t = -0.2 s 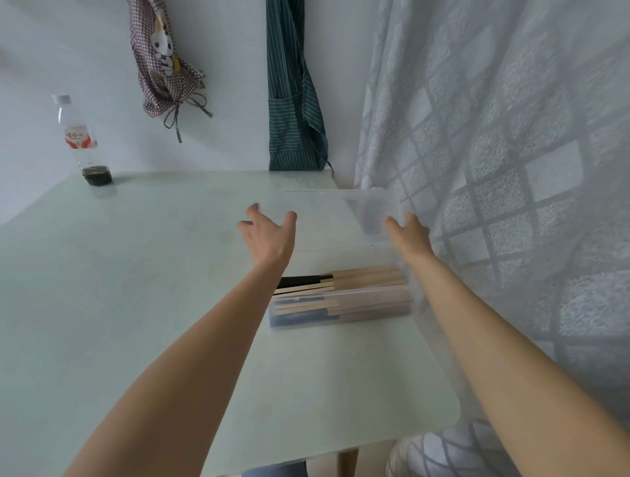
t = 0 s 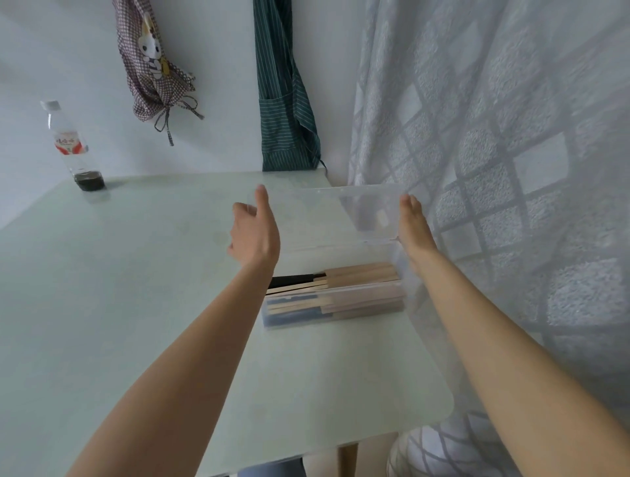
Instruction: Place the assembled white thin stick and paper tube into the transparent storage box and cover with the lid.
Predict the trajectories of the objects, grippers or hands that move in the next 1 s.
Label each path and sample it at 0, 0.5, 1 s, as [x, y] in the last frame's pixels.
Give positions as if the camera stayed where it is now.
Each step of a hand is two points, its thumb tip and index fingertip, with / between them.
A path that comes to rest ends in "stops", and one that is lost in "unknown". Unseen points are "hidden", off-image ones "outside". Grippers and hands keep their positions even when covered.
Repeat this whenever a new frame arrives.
transparent plastic storage box lid: [333, 217] [336, 257] [334, 268]
left hand: [258, 190]/[260, 215] [291, 242]/[293, 242] [288, 290]/[298, 266]
right hand: [404, 194]/[409, 192] [383, 243]/[383, 234] [394, 285]/[376, 267]

